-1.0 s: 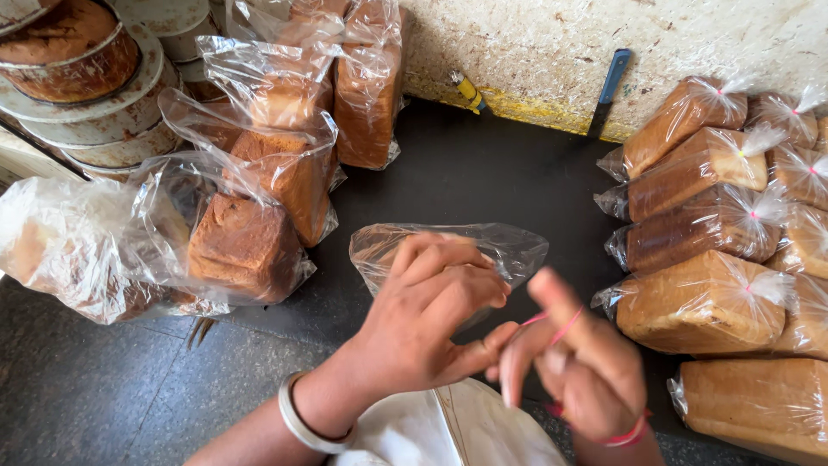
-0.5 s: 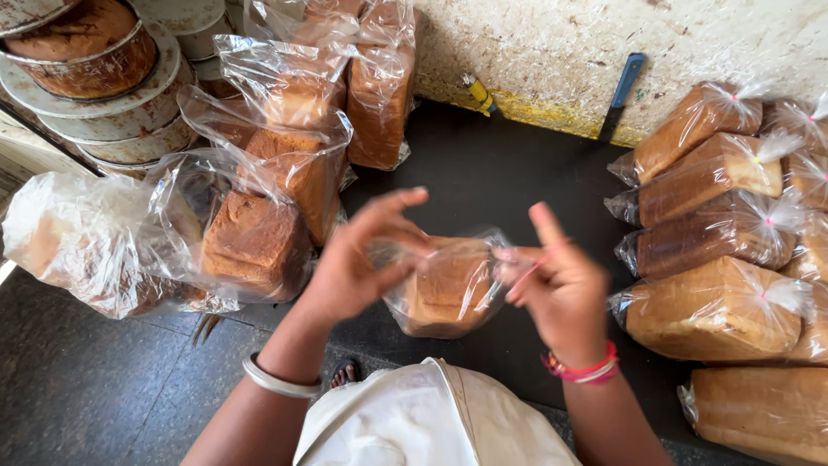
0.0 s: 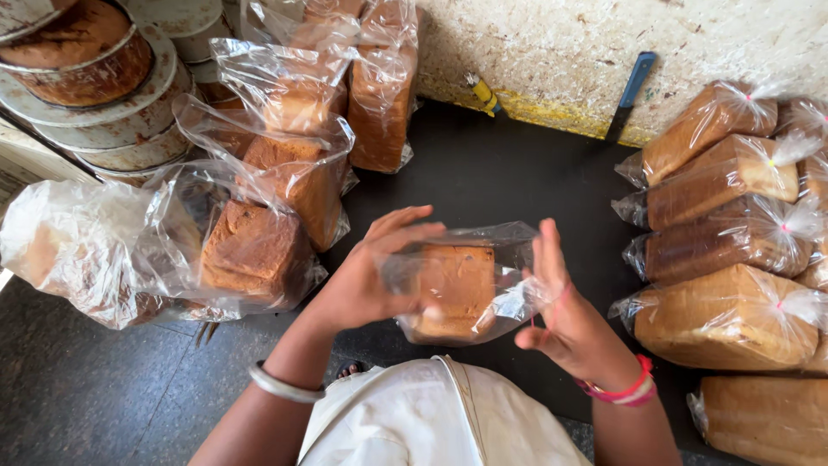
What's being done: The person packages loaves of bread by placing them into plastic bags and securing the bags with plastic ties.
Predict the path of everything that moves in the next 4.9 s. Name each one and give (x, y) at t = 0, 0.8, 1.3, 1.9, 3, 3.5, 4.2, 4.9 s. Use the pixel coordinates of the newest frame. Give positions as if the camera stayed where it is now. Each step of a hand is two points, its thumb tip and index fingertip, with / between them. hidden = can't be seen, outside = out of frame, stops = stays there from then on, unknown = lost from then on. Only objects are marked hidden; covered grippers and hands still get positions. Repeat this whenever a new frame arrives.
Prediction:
bread loaf in clear plastic bag: (455, 290) (444, 295) (443, 299) (444, 296) (436, 298) (444, 304) (451, 304) (453, 304)
pink rubber band: (558, 296) (538, 279) (509, 270) (507, 248) (478, 254) (460, 256) (434, 258) hidden
left hand: (429, 311)/(437, 236) (435, 286)/(434, 240) (446, 277)/(443, 258) (430, 280)/(447, 262) (438, 251)/(440, 208) (464, 274)/(432, 254) (432, 275)/(445, 226) (468, 305)/(483, 272)
right hand: (531, 341)/(549, 234) (495, 311)/(502, 231) (476, 290)/(484, 256) (474, 279)/(476, 269) (458, 290)/(441, 275) (471, 286)/(460, 266) (478, 303)/(472, 292) (466, 298)/(483, 277)

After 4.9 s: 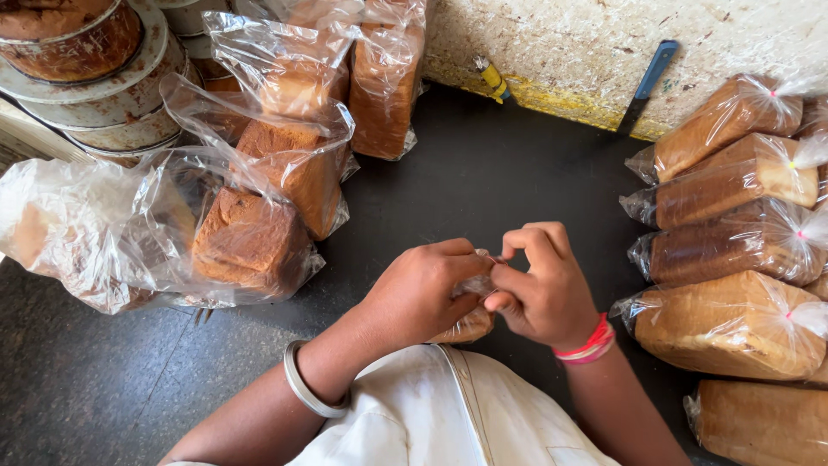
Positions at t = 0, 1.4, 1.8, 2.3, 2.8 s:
bread loaf in clear plastic bag: (461, 306) (466, 292) (459, 295) (463, 288) (465, 285)
left hand: (476, 303)/(492, 269) (455, 297)/(434, 303) (442, 251)/(472, 244) (474, 299)/(490, 244) (488, 314)/(477, 266)
right hand: (474, 299)/(491, 274) (493, 284)/(487, 277) (486, 294)/(485, 282) (495, 292)/(523, 265) (514, 278)/(544, 243)

